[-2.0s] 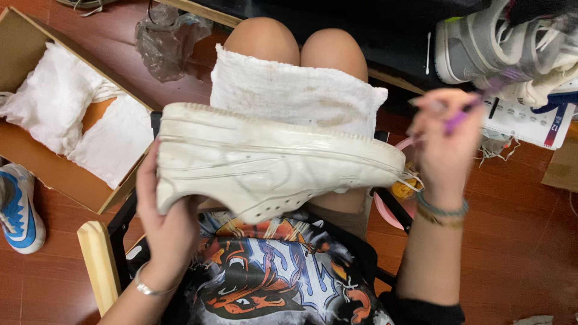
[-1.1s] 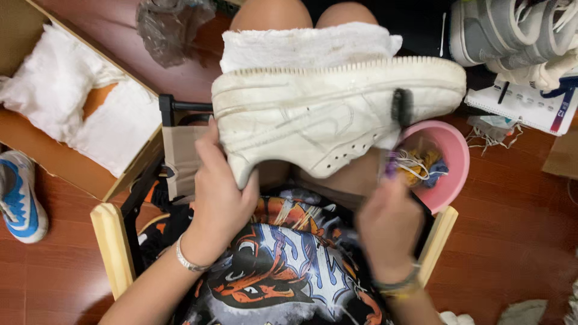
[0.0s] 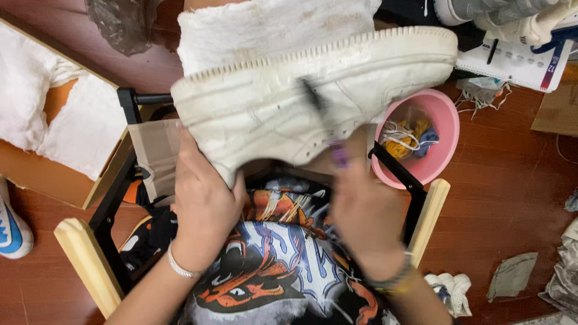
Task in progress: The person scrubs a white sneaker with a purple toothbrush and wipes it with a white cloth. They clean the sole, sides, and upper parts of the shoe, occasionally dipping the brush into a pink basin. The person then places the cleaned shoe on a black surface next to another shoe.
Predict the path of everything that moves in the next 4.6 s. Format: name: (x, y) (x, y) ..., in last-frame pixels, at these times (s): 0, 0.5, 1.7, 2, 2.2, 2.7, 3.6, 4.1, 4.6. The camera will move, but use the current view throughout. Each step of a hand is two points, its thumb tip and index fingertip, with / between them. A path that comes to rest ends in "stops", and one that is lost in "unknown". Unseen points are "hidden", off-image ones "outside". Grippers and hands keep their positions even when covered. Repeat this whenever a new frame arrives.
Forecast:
white sneaker: (307, 95) (319, 119) (287, 115) (260, 105) (264, 107) (265, 96) (292, 121) (294, 118) (289, 103)
purple and black toothbrush: (336, 146) (349, 153) (367, 147) (387, 67) (342, 49) (332, 34) (361, 65) (327, 50) (322, 38)
left hand: (235, 162)/(177, 122) (239, 173)/(188, 136) (200, 157)/(161, 102) (162, 122)/(133, 27) (169, 97)/(152, 20) (168, 73)/(169, 15) (181, 79)/(176, 46) (207, 87)/(183, 46) (194, 83)/(190, 65)
right hand: (353, 175)/(358, 181) (332, 180)/(335, 183) (374, 177)/(384, 172) (408, 79)/(436, 84) (356, 54)/(383, 49) (341, 46)/(366, 38) (369, 73)/(393, 72) (359, 68)/(391, 63) (361, 66)/(403, 68)

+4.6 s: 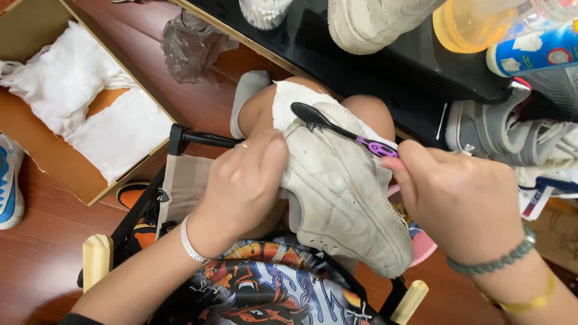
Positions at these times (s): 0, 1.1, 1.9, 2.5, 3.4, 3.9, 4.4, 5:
white sneaker: (341, 194) (356, 202) (449, 145) (380, 183) (323, 179) (238, 172) (295, 211) (360, 201)
purple and black toothbrush: (370, 144) outside outside (431, 196) (459, 151) (389, 142) (519, 197) (395, 160)
flat stained white towel: (316, 99) (316, 99) (316, 99) (316, 99) (389, 113) (353, 125) (374, 161) (374, 161)
left hand: (273, 158)/(277, 149) (300, 141)/(311, 107) (397, 94)/(409, 62) (329, 137)/(339, 107) (281, 111)/(253, 106) (144, 97)/(117, 101) (234, 140)/(213, 137) (298, 163)/(305, 134)
right hand: (395, 174)/(426, 186) outside outside (447, 217)/(451, 198) (407, 173)/(422, 170) (339, 185)/(359, 177) (467, 227)/(452, 227) (413, 186)/(434, 202)

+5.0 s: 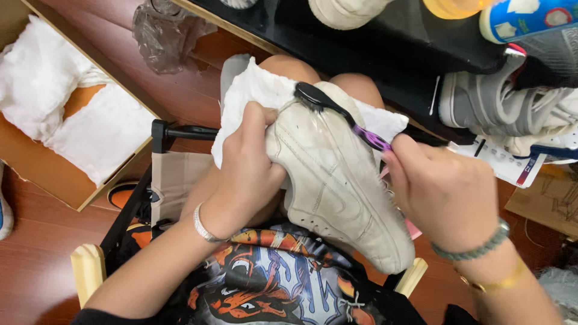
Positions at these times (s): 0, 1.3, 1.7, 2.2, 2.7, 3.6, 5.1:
white sneaker: (336, 181) (318, 174) (320, 188) (325, 187) (328, 182) (327, 185) (313, 178)
purple and black toothbrush: (368, 136) (410, 179) (404, 207) (393, 218) (397, 200) (395, 181) (422, 40)
left hand: (271, 148)/(272, 117) (267, 139)/(259, 112) (277, 134)/(267, 114) (278, 133)/(295, 114) (275, 132)/(287, 119) (271, 136)/(280, 119) (241, 164)/(240, 120)
right hand: (388, 160)/(410, 175) (411, 186)/(431, 193) (409, 210)/(428, 218) (404, 222)/(431, 230) (409, 208)/(429, 213) (402, 189)/(433, 196) outside

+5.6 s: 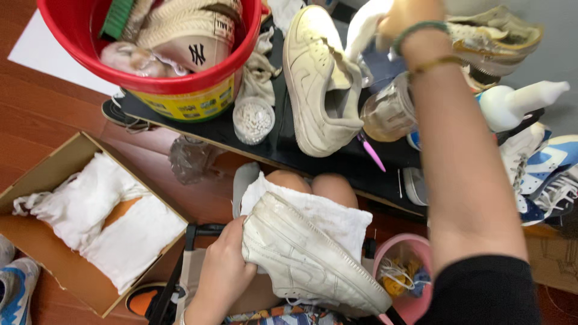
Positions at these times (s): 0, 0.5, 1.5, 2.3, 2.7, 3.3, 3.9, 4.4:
white sneaker: (307, 253) (305, 257) (337, 268) (290, 238) (299, 249) (296, 249) (302, 237) (308, 251)
crumpled white cloth: (366, 27) (345, 78) (281, 237) (334, 284) (373, 304) (418, 289) (346, 276) outside
left hand: (247, 254)/(246, 217) (249, 247)/(244, 224) (258, 252)/(256, 237) (245, 244)/(243, 222) (245, 240)/(244, 224) (246, 243)/(250, 223) (251, 233)/(252, 225) (251, 231)/(254, 221)

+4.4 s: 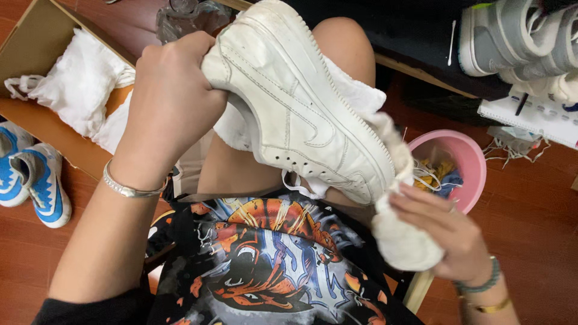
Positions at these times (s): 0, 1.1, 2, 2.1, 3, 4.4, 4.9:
white sneaker: (303, 113) (239, 86) (227, 131) (221, 140) (256, 159) (291, 138) (258, 152)
crumpled white cloth: (402, 217) (371, 141) (354, 155) (359, 148) (406, 181) (513, 137) (358, 117)
left hand: (215, 77)/(218, 61) outside outside (216, 9)/(238, 11) (324, 73)/(345, 90) (297, 111)/(293, 104) (305, 111)/(299, 106)
right hand: (402, 236)/(406, 204) (362, 137)/(378, 96) (356, 145)/(367, 124) (363, 136)/(371, 118) (409, 165)/(419, 92) (451, 123)/(465, 100) (341, 156)/(333, 141)

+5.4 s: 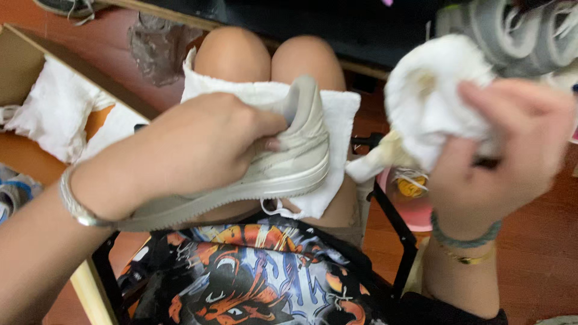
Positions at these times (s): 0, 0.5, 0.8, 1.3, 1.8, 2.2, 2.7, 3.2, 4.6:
white sneaker: (253, 176) (255, 162) (252, 153) (185, 151) (242, 160) (253, 147) (245, 139) (245, 136) (252, 143)
purple and black toothbrush: (387, 3) (387, 3) (387, 3) outside hidden hidden hidden hidden (377, 156)
crumpled white cloth: (438, 104) outside outside stops
left hand: (260, 145)/(267, 137) (245, 149)/(252, 142) (242, 152)/(255, 139) (286, 151)/(263, 145) (291, 117)/(276, 125) (311, 86)/(304, 94) (309, 63)/(306, 70) (308, 65)/(301, 71) (260, 52)/(299, 92)
right hand: (473, 130)/(465, 99) outside outside outside outside outside outside unknown

